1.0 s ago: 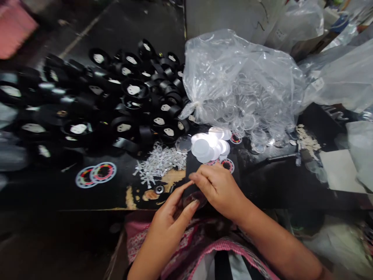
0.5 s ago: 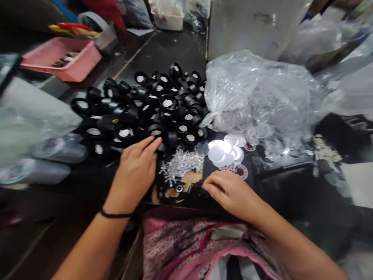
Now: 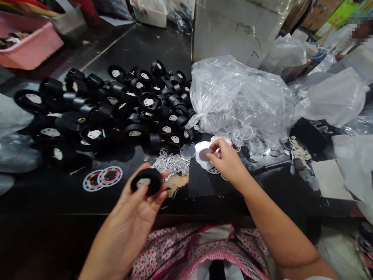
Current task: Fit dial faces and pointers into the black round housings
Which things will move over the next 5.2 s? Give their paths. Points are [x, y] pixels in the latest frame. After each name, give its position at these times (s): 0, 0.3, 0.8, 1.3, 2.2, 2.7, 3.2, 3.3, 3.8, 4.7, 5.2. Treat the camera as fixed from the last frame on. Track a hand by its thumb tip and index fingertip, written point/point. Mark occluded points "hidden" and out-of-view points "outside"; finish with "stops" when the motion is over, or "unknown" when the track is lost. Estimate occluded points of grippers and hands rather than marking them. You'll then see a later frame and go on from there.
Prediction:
black round housing: [146, 182] [175, 173] [193, 176] [191, 192] [146, 173] [174, 179] [176, 183] [164, 177] [191, 179] [195, 186] [217, 182]
round printed dial face: [205, 155] [194, 172] [194, 177] [191, 193] [151, 173] [174, 180] [174, 185] [163, 178] [191, 181] [191, 193] [213, 184]
small white pointer: hidden hidden hidden hidden hidden hidden [194, 182] [191, 184] [192, 183] [194, 193] [213, 182]
thin dark metal tool: [277, 165] [277, 165] [277, 165] [277, 165] [277, 165] [277, 165] [277, 165] [277, 165] [277, 165] [277, 165] [268, 167]
left hand: [147, 174]/[148, 163] [164, 169]/[177, 161] [186, 177]/[188, 167] [191, 194]/[190, 183] [150, 175]/[151, 169] [175, 179]/[178, 176] [172, 182]/[172, 169] [174, 177]/[168, 163] [192, 184]/[188, 175] [193, 193]/[188, 183] [205, 180]/[214, 180]
right hand: [208, 156]/[208, 151] [194, 177]/[190, 172] [195, 169]/[199, 171] [195, 185]/[196, 181] [178, 173]/[180, 177] [191, 177]/[192, 177] [198, 183]/[198, 186] [196, 184]/[197, 188] [197, 182]/[199, 187] [199, 194]/[209, 203] [275, 158]/[272, 156]

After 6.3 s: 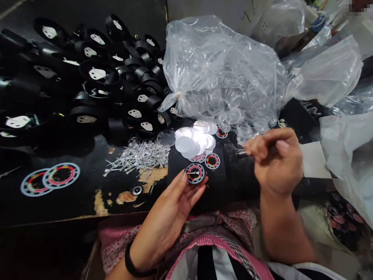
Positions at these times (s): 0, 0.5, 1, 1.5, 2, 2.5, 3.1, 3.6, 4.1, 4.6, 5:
black round housing: [195, 173] [193, 170] [178, 170] [151, 172] [158, 175] [160, 180] [142, 203] hidden hidden hidden hidden
black round housing: [117, 130] [117, 130] [117, 130] [117, 130] [117, 130] [117, 130] [117, 130] [117, 130] [97, 126] [157, 163] [157, 170]
round printed dial face: [195, 173] [193, 170] [178, 171] [151, 172] [159, 176] hidden hidden hidden hidden hidden hidden
round printed dial face: hidden hidden hidden hidden hidden hidden hidden hidden [184, 147] [174, 160] [182, 165]
small white pointer: [195, 173] [193, 170] [172, 171] [150, 172] hidden hidden hidden hidden hidden hidden hidden
thin dark metal tool: [242, 152] [265, 154] stops
clear round lens: [166, 138] [166, 138] [166, 138] [166, 140] [160, 175] [162, 185] hidden hidden hidden hidden hidden
left hand: [189, 173]/[197, 169] [186, 167]/[191, 163] [171, 173]/[177, 163] [136, 171]/[149, 163] [161, 174]/[161, 157] [170, 183]/[169, 168] [145, 216]/[145, 196] [107, 154]/[109, 127] [85, 130]/[85, 116] [132, 163]/[149, 153] [142, 165]/[158, 155]
right hand: [265, 146]/[258, 147] [235, 161]/[227, 159] [182, 170]/[183, 174] [170, 138]/[173, 133] [156, 160]/[152, 163] [159, 147]/[165, 169] [119, 191]/[149, 194] [148, 185]/[155, 193] [182, 154]/[182, 146] [179, 159]/[176, 158] [180, 164]/[178, 160]

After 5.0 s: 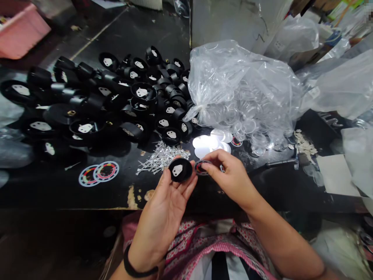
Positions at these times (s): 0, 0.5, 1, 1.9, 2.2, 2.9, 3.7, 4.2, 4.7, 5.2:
black round housing: [180, 170] [191, 173] [170, 192] [158, 184] [180, 175] [185, 181] [214, 179] [210, 177] [213, 178] [206, 174]
round printed dial face: [203, 167] [195, 175] [170, 193] [158, 185] [180, 177] [187, 185] [214, 179] [209, 175] [213, 178] [207, 174]
small white pointer: hidden hidden hidden hidden [182, 180] [188, 186] [213, 179] [213, 178] [212, 177] [209, 176]
thin dark metal tool: [281, 162] [281, 162] [281, 162] [281, 162] [281, 162] [281, 162] [226, 177] [257, 169] [277, 164] [284, 164]
left hand: [170, 165]/[182, 157] [188, 177]/[188, 163] [171, 191]/[170, 181] [154, 183]/[159, 175] [180, 177]/[177, 167] [191, 185]/[187, 177] [208, 175]/[216, 175] [212, 176]/[218, 174] [206, 175]/[214, 174] [205, 174]/[205, 166]
right hand: [201, 166]/[200, 162] [194, 167]/[203, 167] [190, 177]/[189, 178] [182, 180]/[187, 182] [186, 180]/[188, 185] [191, 186]/[201, 194] [243, 165]/[235, 170] [220, 184]/[224, 196] [294, 156]/[290, 157] [211, 176]/[211, 176]

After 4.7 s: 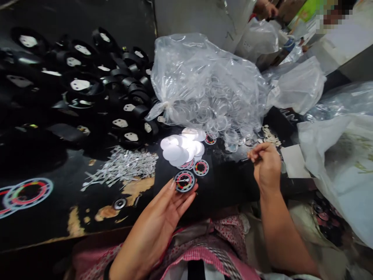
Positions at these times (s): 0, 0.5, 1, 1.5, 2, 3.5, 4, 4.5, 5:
black round housing: [185, 181] [174, 178] [172, 180] [176, 178] [173, 184] hidden hidden hidden hidden
black round housing: [69, 133] [69, 133] [69, 133] [69, 133] [69, 133] [107, 195] [143, 172] [158, 178] [163, 191]
round printed dial face: [185, 181] [175, 178] [173, 180] [176, 178] hidden hidden hidden hidden hidden
round printed dial face: hidden hidden hidden hidden hidden [175, 153] [167, 177] [158, 178] [162, 193]
small white pointer: [184, 180] [179, 180] [173, 179] [176, 177] hidden hidden hidden hidden hidden
clear round lens: hidden hidden hidden [197, 135] [176, 187] hidden hidden hidden hidden
left hand: [176, 179]/[186, 176] [171, 179]/[174, 170] [168, 179]/[172, 172] [167, 175]/[177, 171] [178, 182]/[178, 167] [106, 186]/[116, 178] [123, 172]/[145, 163] [148, 179]/[157, 168] [164, 193]/[164, 178]
right hand: [261, 151]/[257, 151] [179, 180]/[180, 180] [185, 162]/[183, 165] [201, 141]/[196, 135] [169, 163]/[177, 173] [175, 154]/[175, 147] [169, 177]/[165, 172] [165, 171]/[165, 170] [165, 187]/[167, 179]

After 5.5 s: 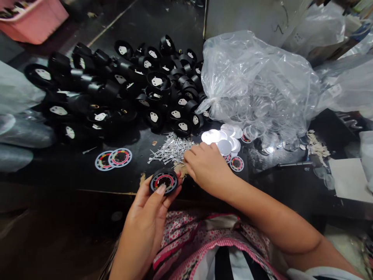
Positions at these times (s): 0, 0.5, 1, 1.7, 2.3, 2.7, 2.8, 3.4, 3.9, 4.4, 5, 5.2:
black round housing: [164, 183] [159, 173] [167, 174] [193, 166] [191, 177] [188, 174] [189, 171] [223, 173] [222, 173] [223, 173] [216, 168] [215, 169]
round printed dial face: [164, 184] [159, 174] [168, 175] [193, 168] [190, 173] [188, 176] [188, 172] [223, 173] [222, 173] [223, 173] [216, 169] [214, 170]
small white pointer: hidden hidden [188, 169] [195, 170] [194, 183] [190, 176] [190, 172] [221, 173] [221, 172] [222, 172] hidden hidden
thin dark metal tool: [294, 164] [294, 164] [294, 164] [294, 164] [294, 164] [294, 164] [289, 163] [230, 171] [241, 180] [292, 162] [300, 164] [300, 164]
left hand: [166, 181]/[166, 173] [158, 172]/[161, 164] [167, 173]/[170, 167] [195, 170]/[192, 158] [196, 181]/[192, 168] [191, 174]/[186, 165] [193, 169]/[192, 164] [216, 169]/[224, 169] [219, 169]/[227, 166] [217, 169]/[224, 168] [215, 167]/[213, 161] [213, 168]/[214, 164]
right hand: [187, 161]/[187, 161] [190, 163]/[193, 164] [188, 167]/[193, 169] [200, 169]/[201, 175] [201, 181]/[211, 193] [231, 169]/[239, 178] [303, 156]/[296, 156] [255, 163]/[250, 168] [227, 181]/[235, 188] [309, 155]/[310, 156] [221, 171]/[219, 171] [219, 167]/[217, 171]

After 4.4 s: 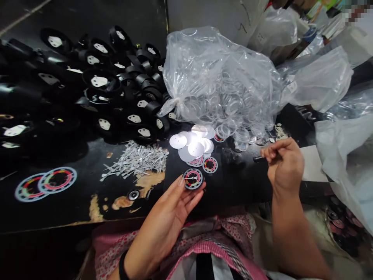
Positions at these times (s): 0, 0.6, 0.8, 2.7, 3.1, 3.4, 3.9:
black round housing: [193, 179] [182, 176] [182, 177] hidden hidden hidden hidden
black round housing: [144, 133] [144, 133] [144, 133] [144, 133] [142, 137] [145, 151] [152, 174]
round printed dial face: [193, 179] [183, 177] [182, 178] hidden hidden hidden hidden
round printed dial face: hidden hidden hidden hidden hidden [199, 150] [180, 175]
left hand: [185, 176]/[195, 173] [180, 176]/[181, 168] [178, 176]/[182, 170] [63, 237]/[36, 209] [150, 139]/[145, 122] unknown
right hand: [273, 150]/[273, 152] [188, 179]/[187, 179] [185, 175]/[185, 179] [165, 177]/[166, 182] [190, 161]/[191, 156] [197, 150]/[199, 142] [183, 171]/[179, 161]

